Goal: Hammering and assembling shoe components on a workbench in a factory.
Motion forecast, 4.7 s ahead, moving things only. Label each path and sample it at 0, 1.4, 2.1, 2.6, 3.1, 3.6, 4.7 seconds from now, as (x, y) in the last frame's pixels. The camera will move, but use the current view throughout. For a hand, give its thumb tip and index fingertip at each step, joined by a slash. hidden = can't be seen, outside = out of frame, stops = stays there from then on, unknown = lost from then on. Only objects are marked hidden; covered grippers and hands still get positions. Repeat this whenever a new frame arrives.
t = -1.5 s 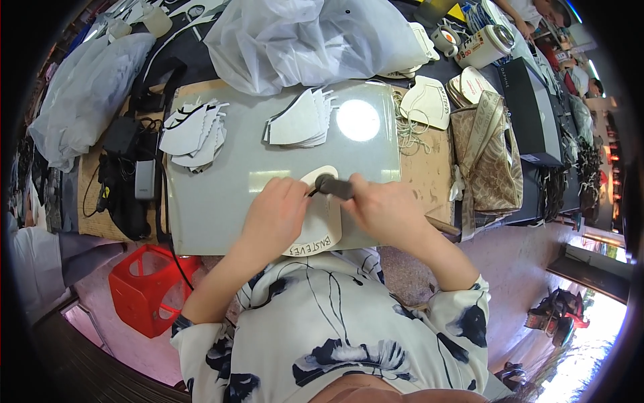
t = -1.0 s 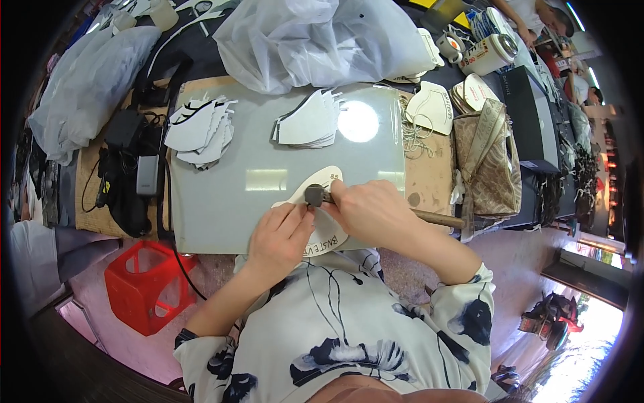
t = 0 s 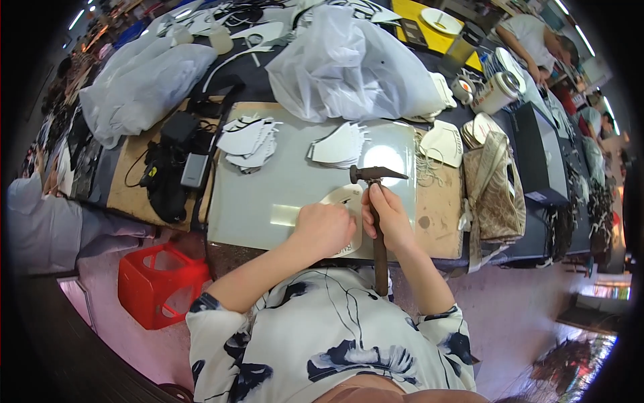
black and white shoe upper piece: hidden (348, 206) (336, 203) (325, 211) (319, 200) (334, 204) (243, 138)
left hand: (350, 223)/(334, 225) (341, 213)/(331, 204) (336, 201)/(328, 202) (325, 204)/(319, 208) (301, 189)/(299, 193) (324, 188)/(319, 197) (315, 158)/(323, 145)
right hand: (370, 185)/(361, 203) (371, 198)/(368, 198) (366, 199)/(365, 202) (364, 201)/(364, 203) (363, 197)/(368, 199) (344, 212)/(360, 203) (366, 195)/(370, 199)

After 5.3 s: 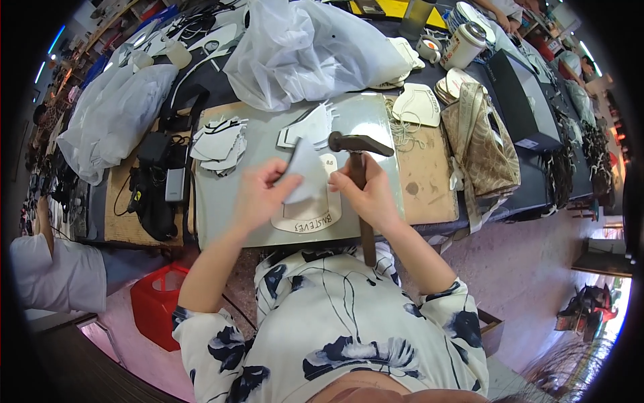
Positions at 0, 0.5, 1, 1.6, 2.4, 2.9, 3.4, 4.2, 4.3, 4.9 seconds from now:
wooden-handled hammer: (360, 186) (368, 206) (368, 206) (366, 207) (348, 198) (348, 198) (349, 195) (368, 187) (369, 187) (372, 183)
black and white shoe upper piece: (305, 173) (307, 199) (309, 199) (309, 199) (308, 201) (306, 200) (307, 195) (317, 198) stops
left hand: (299, 180)/(296, 176) (301, 209)/(295, 201) (305, 209)/(297, 202) (304, 209)/(289, 200) (301, 207)/(284, 201) (291, 207)/(282, 213) (321, 248)/(311, 205) (312, 189)/(310, 180) (312, 191)/(312, 184) (314, 189)/(318, 180)
right hand: (330, 180)/(343, 172) (347, 195)/(355, 196) (347, 196)/(355, 198) (347, 199)/(354, 198) (326, 185)/(330, 186) (327, 186)/(332, 187) (329, 183)/(329, 181) (343, 192)/(361, 187) (344, 193)/(361, 186) (345, 189)/(366, 185)

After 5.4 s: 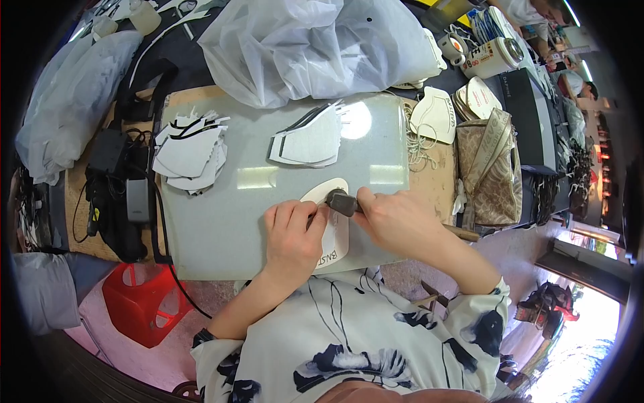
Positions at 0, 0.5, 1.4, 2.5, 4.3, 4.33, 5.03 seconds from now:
wooden-handled hammer: (380, 212) (381, 211) (379, 213) (374, 218) (376, 217) (376, 217) (370, 222)
left hand: (318, 220)/(325, 207) (314, 231)/(319, 211) (309, 229)/(313, 217) (310, 228)/(313, 219) (311, 218)/(305, 216) (311, 217)/(306, 216) (310, 241)/(314, 220)
right hand: (351, 216)/(375, 209) (352, 215)/(374, 207) (349, 219)/(372, 209) (343, 222)/(366, 213) (347, 221)/(370, 216) (347, 221)/(370, 216) (341, 227)/(365, 218)

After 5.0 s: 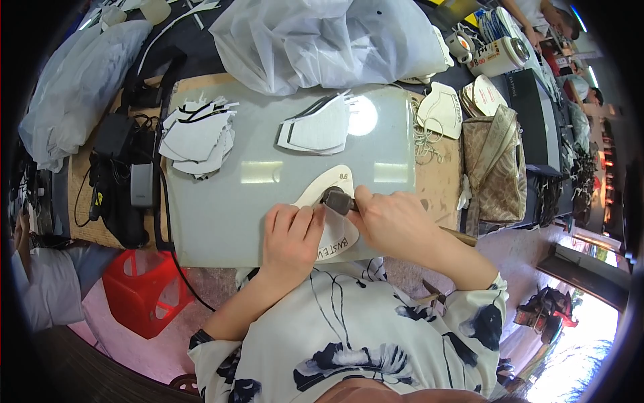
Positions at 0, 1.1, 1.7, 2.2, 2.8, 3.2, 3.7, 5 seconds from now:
wooden-handled hammer: (376, 212) (370, 216) (368, 218) (368, 217) (367, 219) (366, 218) (364, 217) (371, 211)
cream lettered cardboard template: (328, 217) (326, 219) (323, 219) (323, 222) (321, 223) (321, 224) (320, 223) (316, 228)
black and white shoe upper piece: (329, 220) (326, 223) (325, 224) (324, 227) (323, 229) (323, 230) (322, 229) (318, 227)
left hand: (315, 230)/(319, 208) (304, 225)/(304, 215) (308, 228)/(308, 221) (300, 238)/(303, 224) (296, 245)/(297, 231) (298, 244)/(302, 227) (298, 242)/(296, 231) (292, 242)/(294, 230)
right hand: (347, 216)/(371, 208) (341, 220)/(365, 210) (339, 221)/(363, 214) (337, 227)/(358, 215) (348, 230)/(359, 216) (345, 229)/(358, 213) (340, 235)/(357, 218) (339, 210)/(350, 199)

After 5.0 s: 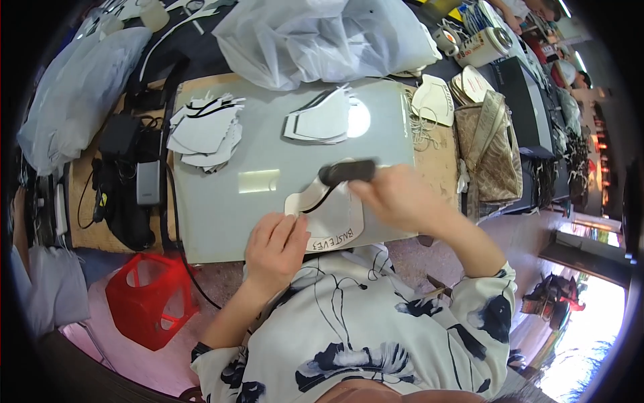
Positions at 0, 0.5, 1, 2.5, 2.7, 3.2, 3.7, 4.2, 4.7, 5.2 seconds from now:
wooden-handled hammer: (380, 194) (399, 181) (387, 197) (377, 204) (374, 206) (387, 199) (386, 197) (399, 176) (387, 188) (377, 205)
black and white shoe upper piece: (328, 215) (329, 212) (332, 208) (340, 217) (320, 202) (263, 160) (207, 119) stops
black and white shoe upper piece: (320, 116) (320, 116) (320, 116) (320, 116) (320, 116) (320, 116) (332, 108) (337, 106) (311, 199) (317, 204)
left hand: (303, 232)/(305, 218) (300, 229)/(300, 216) (327, 221)/(329, 199) (350, 216)/(354, 213) (359, 224)/(334, 217) (277, 116)/(272, 100) (331, 135)/(318, 126) (329, 115)/(327, 107) (312, 199)/(302, 188) (312, 210)/(306, 190)
right hand: (350, 194)/(359, 185) (368, 172)/(378, 167) (353, 197)/(371, 192) (365, 189)/(363, 187) (359, 191)/(358, 189) (370, 177)/(367, 182) (368, 174)/(367, 179) (385, 146)/(380, 151) (366, 173)/(369, 171) (358, 190)/(360, 193)

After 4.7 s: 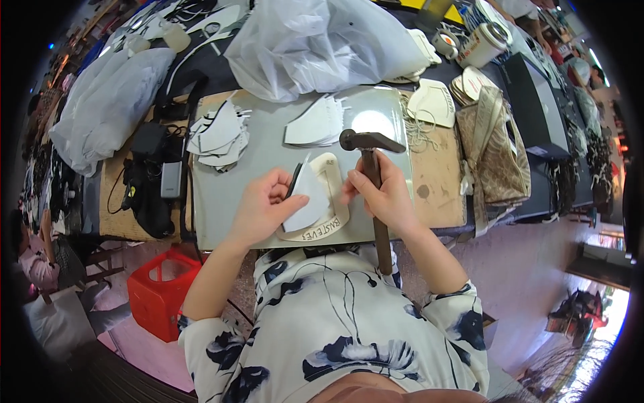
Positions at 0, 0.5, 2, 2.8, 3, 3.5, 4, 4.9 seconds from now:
wooden-handled hammer: (373, 185) (370, 204) (370, 203) (370, 206) (370, 206) (359, 205) stops
left hand: (305, 198)/(297, 188) (309, 209)/(303, 191) (312, 208)/(302, 192) (310, 206)/(302, 191) (311, 206)/(303, 191) (313, 204)/(302, 190) (294, 208)/(283, 201) (294, 216)/(289, 208)
right hand: (352, 172)/(356, 171) (350, 190)/(353, 193) (351, 192)/(355, 194) (351, 193)/(353, 193) (351, 193)/(354, 193) (340, 197)/(340, 195) (340, 192)/(338, 191) (340, 191)/(340, 194)

